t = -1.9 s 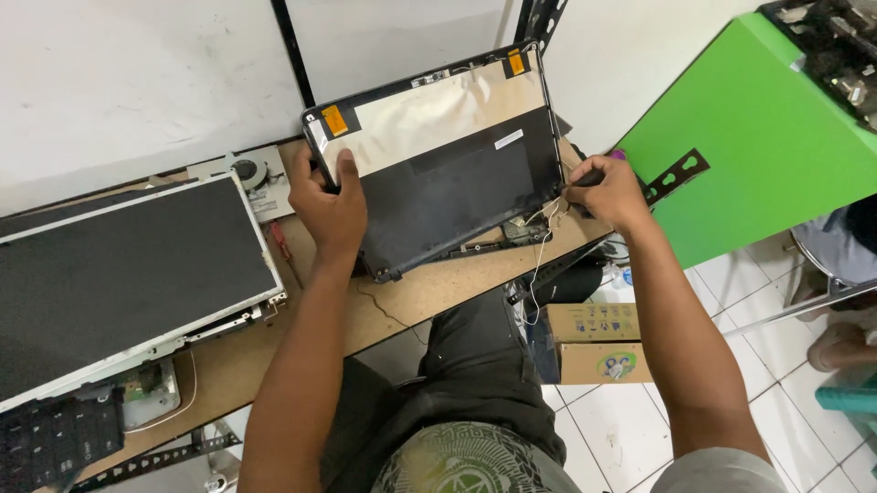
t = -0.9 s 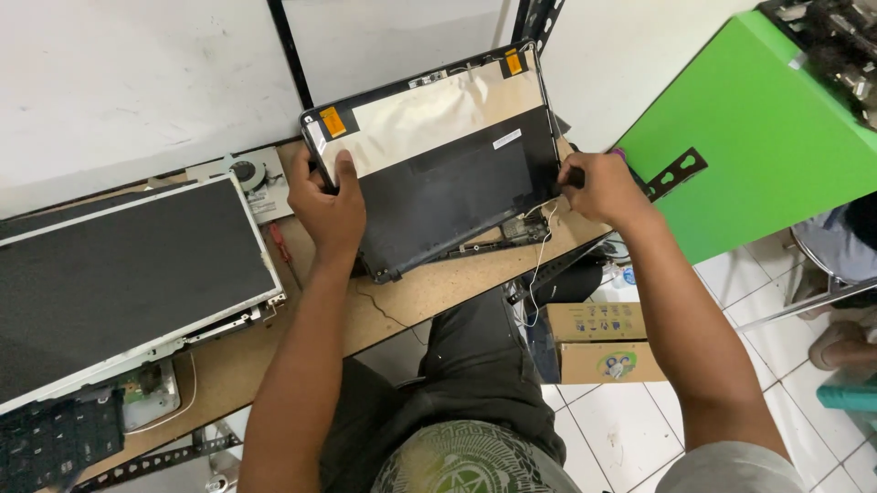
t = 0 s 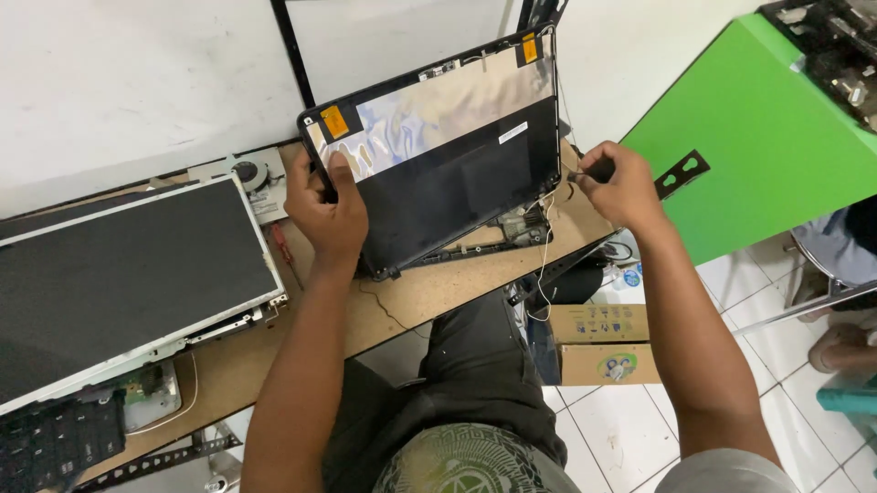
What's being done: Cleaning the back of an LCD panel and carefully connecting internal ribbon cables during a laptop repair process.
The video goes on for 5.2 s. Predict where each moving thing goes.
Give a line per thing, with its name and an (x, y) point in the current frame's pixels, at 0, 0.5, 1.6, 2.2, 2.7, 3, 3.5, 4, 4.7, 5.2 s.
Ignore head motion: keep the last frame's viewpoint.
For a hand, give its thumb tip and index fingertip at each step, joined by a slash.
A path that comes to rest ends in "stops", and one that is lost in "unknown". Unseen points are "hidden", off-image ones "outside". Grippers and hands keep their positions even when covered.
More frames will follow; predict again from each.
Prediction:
black laptop lid cover with foil lining: (438, 155) (473, 161) (521, 197) (489, 169) (453, 137) (444, 132) (444, 133) (468, 148) (454, 158) (453, 154)
dark grey cleaning cloth: (600, 170) (597, 183) (606, 194) (605, 174) (586, 202) (573, 205) (571, 205) (578, 214) (569, 234) (567, 263)
left hand: (333, 156)/(329, 148) (349, 187)/(355, 203) (415, 230)/(401, 206) (359, 200)/(355, 202) (317, 170)/(325, 173) (310, 170)/(315, 173) (314, 168)/(317, 162) (320, 145)/(332, 162) (311, 124)/(323, 152) (307, 124)/(313, 157)
right hand: (581, 182)/(583, 166) (577, 191)/(599, 146) (591, 184)/(596, 166) (588, 174)/(602, 153) (570, 200)/(579, 195) (558, 209)/(564, 211) (558, 206)/(575, 182) (565, 208)/(579, 183) (563, 205)/(574, 191) (552, 251)/(543, 232)

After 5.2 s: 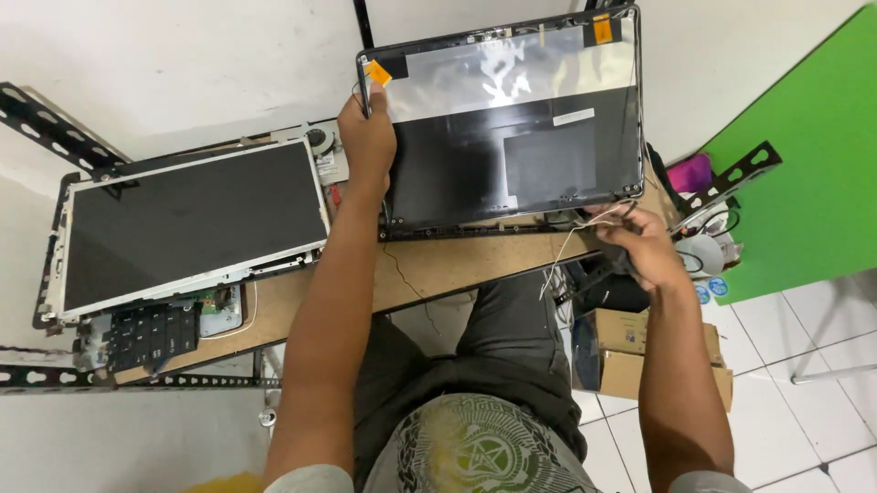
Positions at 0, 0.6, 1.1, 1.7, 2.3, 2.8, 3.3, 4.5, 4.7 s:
black laptop lid cover with foil lining: (504, 123) (486, 146) (487, 164) stops
dark grey cleaning cloth: (614, 249) (625, 260) (618, 264) (619, 242) (619, 194) (606, 186) stops
left hand: (372, 86)/(374, 117) (370, 109)/(381, 121) (384, 133)/(378, 131) (385, 151)/(379, 145) (366, 115)/(377, 110) (374, 107)/(383, 116) (378, 116)/(389, 113) (380, 108)/(387, 112) (379, 116)/(382, 121)
right hand: (598, 233)/(591, 213) (614, 222)/(599, 226) (605, 225)/(593, 218) (618, 202)/(615, 201) (635, 163)/(638, 157) (631, 170)/(636, 167) (627, 168)/(629, 163) (628, 173)/(630, 169) (625, 174)/(628, 170)

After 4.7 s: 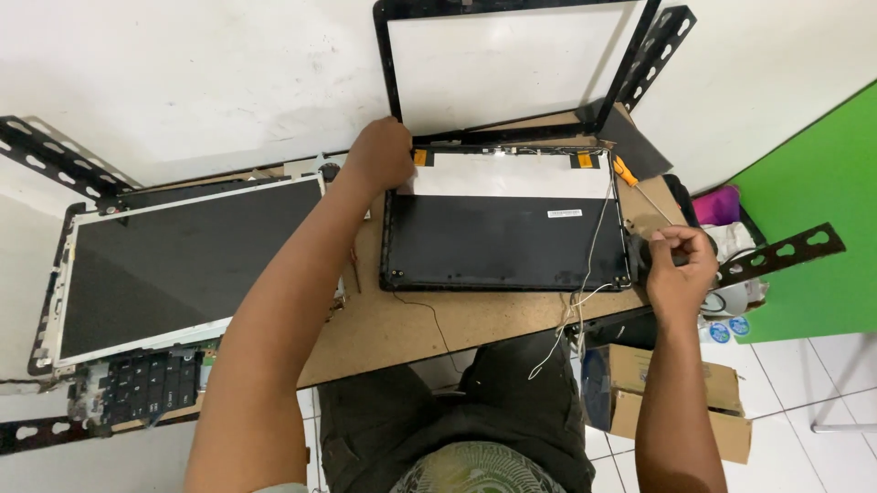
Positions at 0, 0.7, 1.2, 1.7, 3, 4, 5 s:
black laptop lid cover with foil lining: (506, 215) (506, 213) (505, 214) (505, 213) (512, 212) (521, 207) (517, 231)
left hand: (398, 159)/(401, 162) (404, 163)/(403, 169) (393, 160)/(396, 148) (399, 172)/(402, 153) (439, 180)/(420, 160) (432, 167)/(413, 154) (406, 175)/(408, 159)
right hand: (658, 236)/(662, 233) (661, 236)/(663, 236) (660, 236)/(662, 236) (660, 236)/(660, 234) (640, 205)/(645, 199) (625, 143)/(631, 137) (509, 168)/(503, 149)

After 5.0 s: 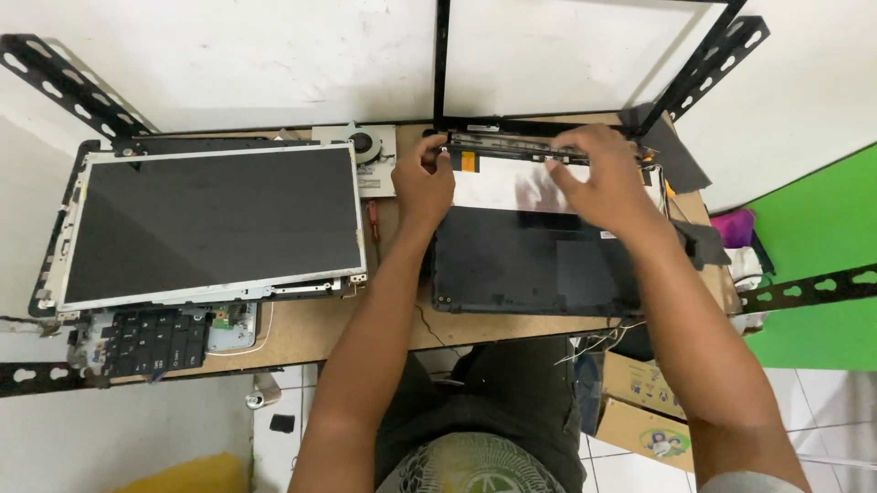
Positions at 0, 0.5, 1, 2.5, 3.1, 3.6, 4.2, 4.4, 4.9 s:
left hand: (442, 157)/(445, 139) (446, 154)/(449, 141) (443, 152)/(449, 138) (442, 147)/(446, 129) (445, 158)/(447, 146) (448, 162)/(446, 163) (446, 151)/(447, 159) (444, 158)/(446, 160) (444, 167)/(439, 159)
right hand: (554, 164)/(551, 143) (474, 161)/(470, 144) (471, 150)/(469, 139) (469, 153)/(468, 142) (461, 155)/(470, 145) (468, 154)/(472, 143) (466, 154)/(470, 145) (469, 159)/(469, 148) (466, 147)/(469, 135)

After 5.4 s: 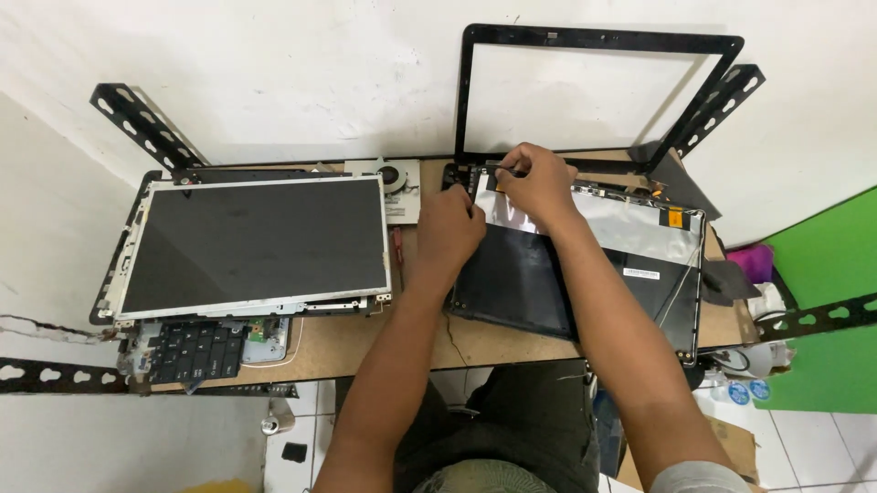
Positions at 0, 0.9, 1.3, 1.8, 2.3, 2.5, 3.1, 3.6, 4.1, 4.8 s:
left hand: (470, 206)/(468, 217) (471, 198)/(470, 212) (471, 191)/(474, 200) (471, 190)/(473, 196) (468, 188)/(471, 196) (468, 188)/(471, 195) (468, 179)/(471, 189) (469, 179)/(471, 180) stops
right hand: (500, 177)/(501, 171) (496, 179)/(500, 172) (498, 174)/(500, 169) (491, 175)/(499, 172) (491, 175)/(500, 171) (489, 175)/(500, 171) (489, 176)/(494, 174) (485, 183)/(495, 178) stops

